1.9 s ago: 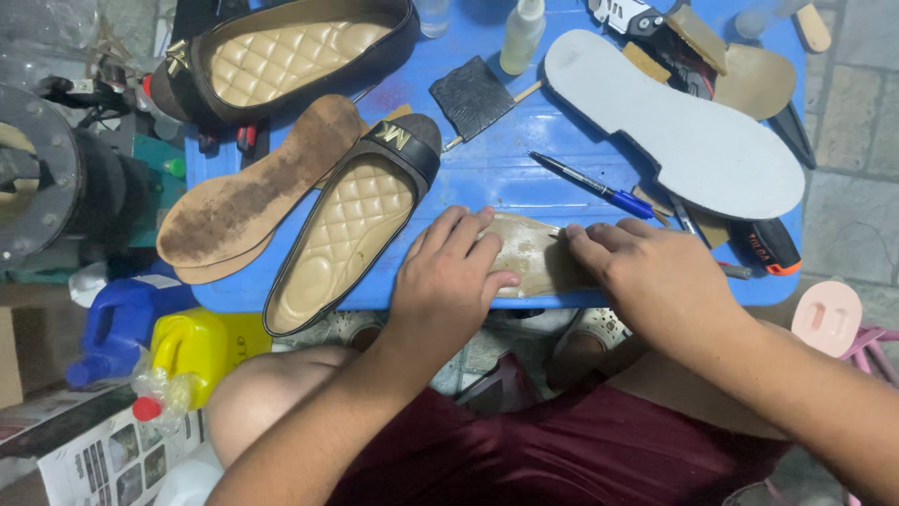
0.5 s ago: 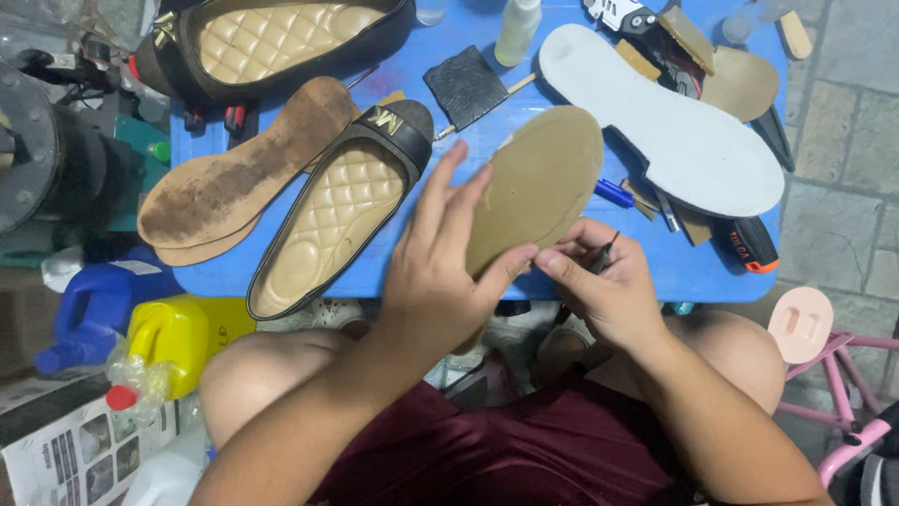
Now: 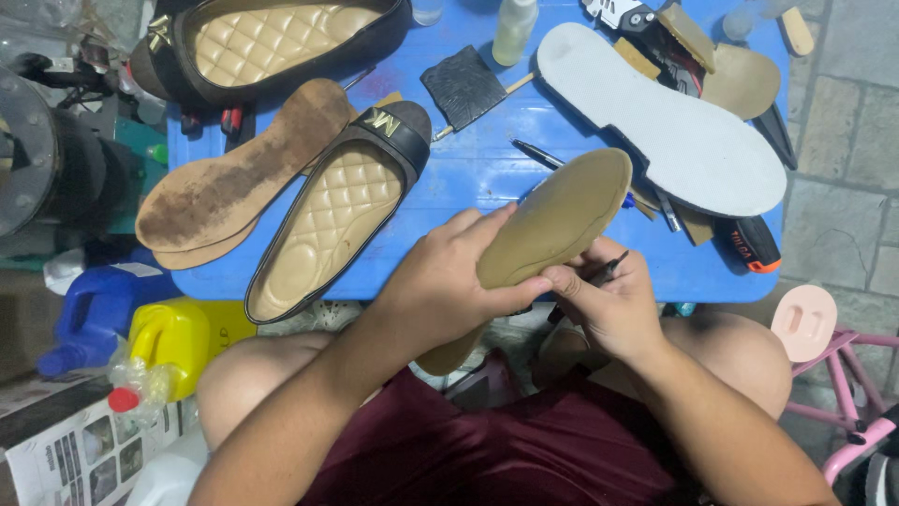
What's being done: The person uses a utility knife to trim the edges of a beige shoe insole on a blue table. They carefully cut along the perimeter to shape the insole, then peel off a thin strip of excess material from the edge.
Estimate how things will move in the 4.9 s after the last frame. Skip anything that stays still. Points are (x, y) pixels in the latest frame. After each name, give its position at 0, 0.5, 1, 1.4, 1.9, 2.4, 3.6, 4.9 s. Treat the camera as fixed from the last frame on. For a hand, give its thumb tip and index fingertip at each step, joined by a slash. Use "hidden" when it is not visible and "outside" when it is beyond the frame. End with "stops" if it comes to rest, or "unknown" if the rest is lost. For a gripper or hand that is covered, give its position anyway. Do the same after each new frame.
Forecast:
red and black utility knife: (601, 277) (594, 275) (604, 260) (604, 264) (676, 229) (678, 230) (694, 236) (681, 244)
left hand: (546, 290)/(519, 202) (529, 284)/(515, 237) (547, 279)/(528, 210) (548, 266)/(552, 224) (540, 261)/(529, 235) (539, 267)/(522, 241) (538, 274)/(523, 246) (536, 278)/(526, 248)
right hand: (552, 271)/(540, 244) (557, 272)/(540, 250) (560, 252)/(549, 251) (556, 257)/(548, 246) (600, 269)/(591, 234) (600, 278)/(563, 243) (606, 277)/(573, 244) (606, 295)/(566, 252)

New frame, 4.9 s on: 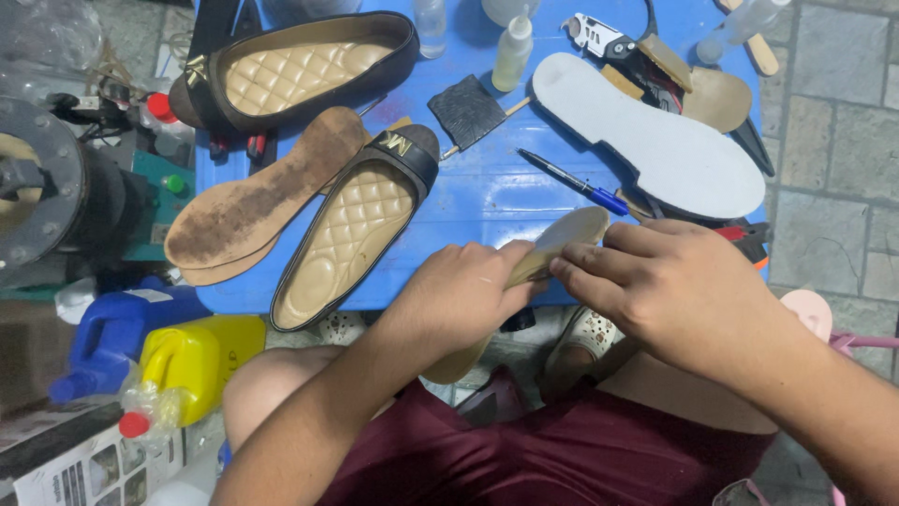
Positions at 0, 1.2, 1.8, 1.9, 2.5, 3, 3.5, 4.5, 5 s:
beige shoe insole: (525, 270) (530, 273) (536, 273) (536, 273) (538, 274) (538, 274) (521, 252) (504, 239) (507, 249)
red and black utility knife: (667, 249) (668, 252) (683, 258) (683, 259) (674, 260) (668, 288) (631, 283) (573, 309) (577, 295)
left hand: (537, 290)/(525, 263) (537, 297)/(526, 263) (541, 299)/(527, 267) (541, 300)/(528, 266) (542, 302)/(528, 266) (539, 301)/(531, 256) (544, 293)/(495, 172) (521, 263)/(503, 249) (526, 270)/(513, 252)
right hand: (604, 301)/(563, 263) (607, 300)/(560, 263) (623, 297)/(577, 265) (623, 296)/(580, 266) (620, 301)/(583, 269) (604, 328)/(568, 278) (583, 294)/(590, 260) (540, 258)/(536, 274) (548, 245)/(535, 254)

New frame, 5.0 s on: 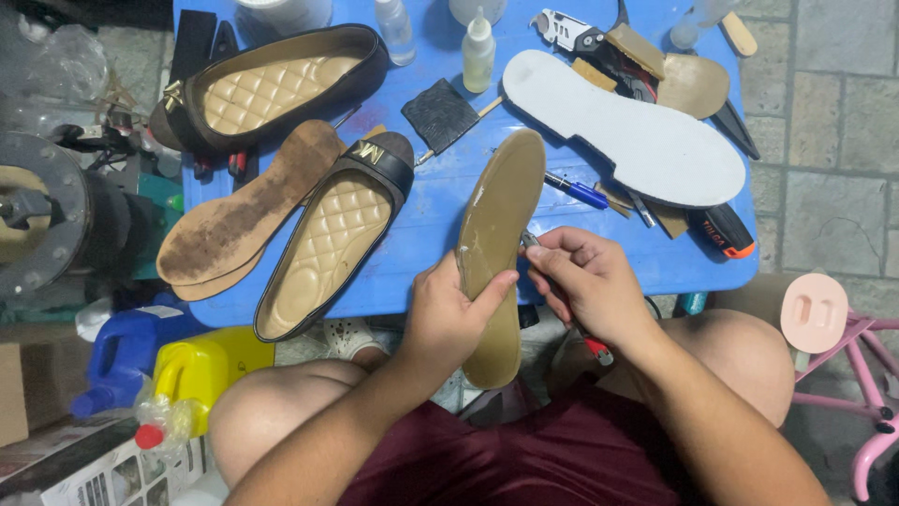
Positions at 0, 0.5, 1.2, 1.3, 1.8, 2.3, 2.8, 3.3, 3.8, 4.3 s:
beige shoe insole: (493, 256) (494, 263) (493, 273) (495, 272) (487, 251) (477, 264) (494, 269) (505, 249) (547, 233) (545, 239)
red and black utility knife: (567, 299) (577, 292) (586, 282) (595, 279) (603, 263) (548, 292) (572, 272) (566, 271) (541, 274) hidden
left hand: (511, 276)/(500, 258) (512, 280)/(499, 259) (509, 289)/(497, 262) (510, 300)/(495, 274) (490, 276)/(490, 254) (452, 210)/(469, 195) (503, 238)/(473, 171) (492, 244)/(497, 219) (494, 271)/(517, 260) (507, 268)/(509, 252)
right hand: (536, 250)/(525, 259) (545, 245)/(536, 252) (560, 235)/(550, 242) (592, 212)/(583, 218) (580, 233)/(574, 226) (529, 263)/(515, 265) (558, 253)/(551, 245) (566, 249)/(530, 239) (531, 280)/(529, 259) (529, 276)/(526, 252)

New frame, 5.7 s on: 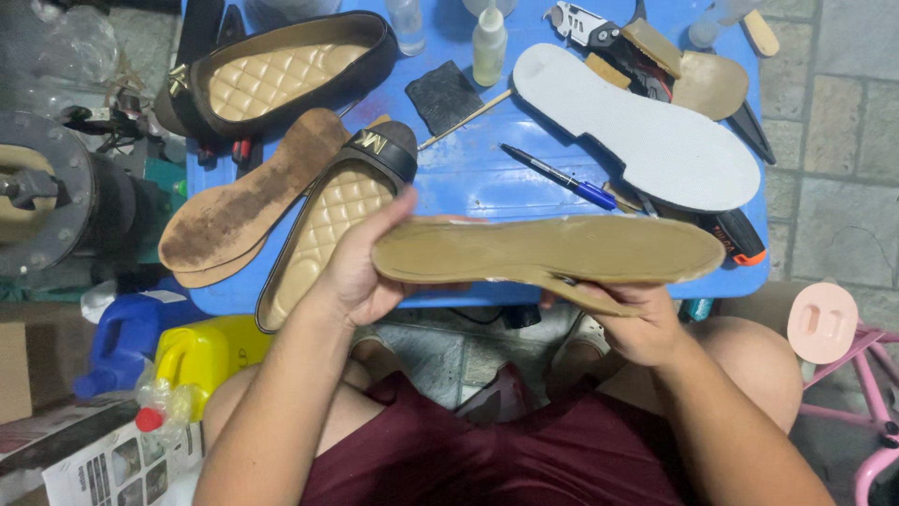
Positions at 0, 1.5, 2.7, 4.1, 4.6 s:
beige shoe insole: (548, 252) (524, 269) (527, 274) (521, 265) (514, 259)
left hand: (436, 242)/(465, 227) (523, 277)/(525, 269) (527, 271)/(531, 265) (524, 254)/(530, 246) (521, 240)/(525, 233)
right hand: (585, 294)/(563, 277) (556, 304)/(532, 300) (548, 321)/(527, 324) (537, 339)/(524, 338) (538, 348)/(520, 347)

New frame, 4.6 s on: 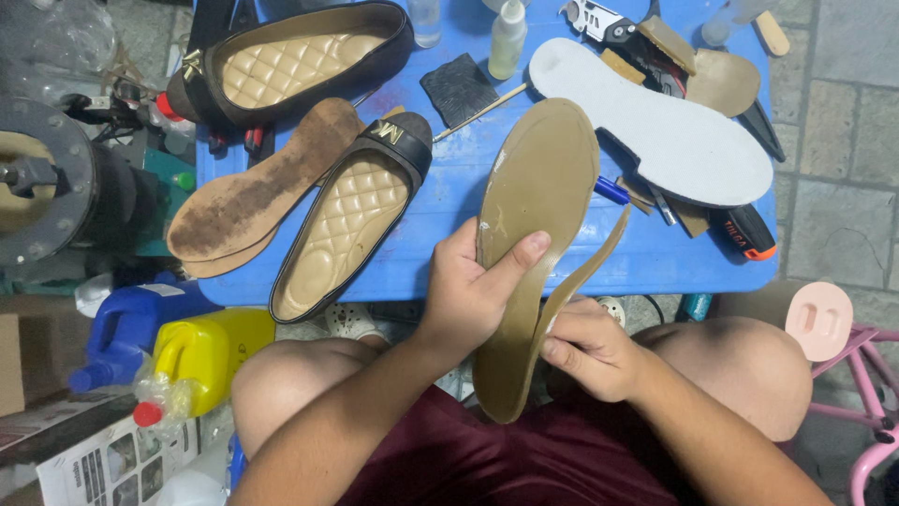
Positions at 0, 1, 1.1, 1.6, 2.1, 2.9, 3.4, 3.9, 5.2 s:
beige shoe insole: (525, 257) (513, 234) (511, 233) (507, 229) (496, 228) (509, 233) (502, 225) (501, 222) (519, 246)
red and black utility knife: (561, 329) (561, 343) (561, 343) (562, 345) (575, 328) (584, 329) (582, 329) (582, 329) (609, 325)
left hand: (535, 238)/(538, 232) (519, 206)/(510, 177) (518, 204)/(507, 176) (514, 197)/(502, 170) (506, 196)/(491, 176) (541, 240)/(530, 229) (534, 231)/(524, 221) (534, 227)/(523, 218) (574, 286)/(578, 284)
right hand: (549, 346)/(529, 345) (521, 413)/(515, 290) (521, 408)/(517, 293) (532, 400)/(525, 311) (535, 414)/(542, 302) (550, 387)/(550, 308) (553, 378)/(554, 317) (551, 371)/(559, 324) (569, 366)/(579, 288)

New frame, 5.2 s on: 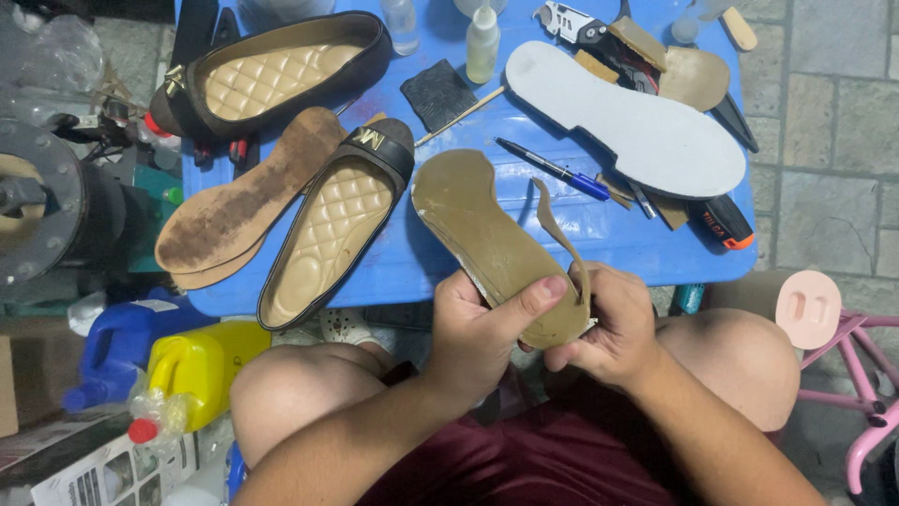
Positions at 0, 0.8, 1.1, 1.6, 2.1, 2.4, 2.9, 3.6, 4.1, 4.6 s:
beige shoe insole: (497, 250) (494, 245) (496, 245) (499, 249) (560, 252) (577, 287) (532, 361) stops
red and black utility knife: (590, 323) (588, 324) (588, 327) (600, 320) (604, 331) (606, 338) (610, 349) (589, 333) (591, 334) (596, 340)
left hand: (550, 286)/(554, 284) (544, 281)/(547, 274) (544, 281)/(548, 277) (555, 279)/(557, 271) (619, 318)/(598, 257) (640, 327)/(629, 266) (582, 357)/(576, 338) (567, 384)/(567, 354) (556, 348)/(563, 339) (558, 343)/(569, 340)
right hand: (552, 366)/(560, 289) (550, 361)/(560, 291) (547, 360)/(564, 297) (540, 360)/(588, 287) (595, 358)/(618, 295) (624, 378)/(616, 289) (586, 431)/(570, 325) (596, 355)/(567, 345) (577, 417)/(557, 322) (586, 415)/(559, 328)

